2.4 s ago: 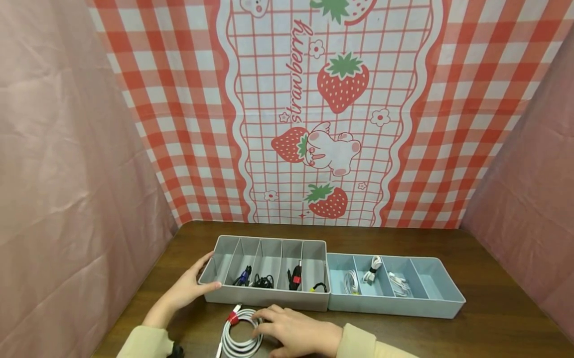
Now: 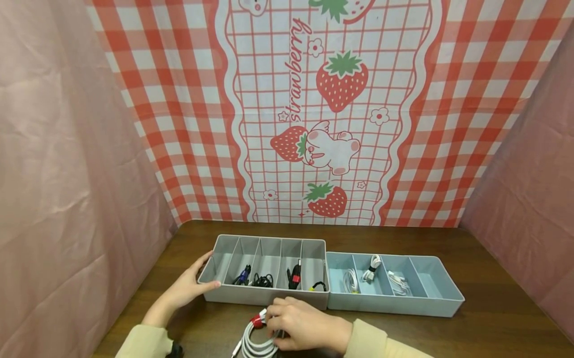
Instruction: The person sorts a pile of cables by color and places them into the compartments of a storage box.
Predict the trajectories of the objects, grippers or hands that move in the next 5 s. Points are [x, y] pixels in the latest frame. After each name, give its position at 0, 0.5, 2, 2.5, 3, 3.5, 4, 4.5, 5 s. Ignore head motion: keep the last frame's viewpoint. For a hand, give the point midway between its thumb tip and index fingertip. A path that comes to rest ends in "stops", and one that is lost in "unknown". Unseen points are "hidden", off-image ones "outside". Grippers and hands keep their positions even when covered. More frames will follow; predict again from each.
coiled white cable with red tie: [259, 335] [261, 340] [299, 322] [323, 307] [346, 296] [365, 284] [380, 273] [399, 266] [422, 262]
right hand: [278, 337] [278, 331] [313, 309] [338, 294] [361, 284] [383, 275] [403, 265] [422, 259] [441, 253]

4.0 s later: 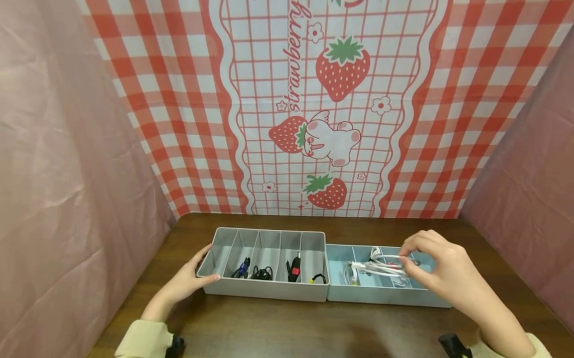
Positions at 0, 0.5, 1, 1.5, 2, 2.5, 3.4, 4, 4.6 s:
coiled white cable with red tie: [381, 267] [400, 260] [423, 256] [435, 255] [440, 258] [441, 263] [434, 269] stops
right hand: [405, 260] [424, 253] [444, 247] [456, 245] [459, 246] [456, 251] [445, 254] [445, 261] [446, 261]

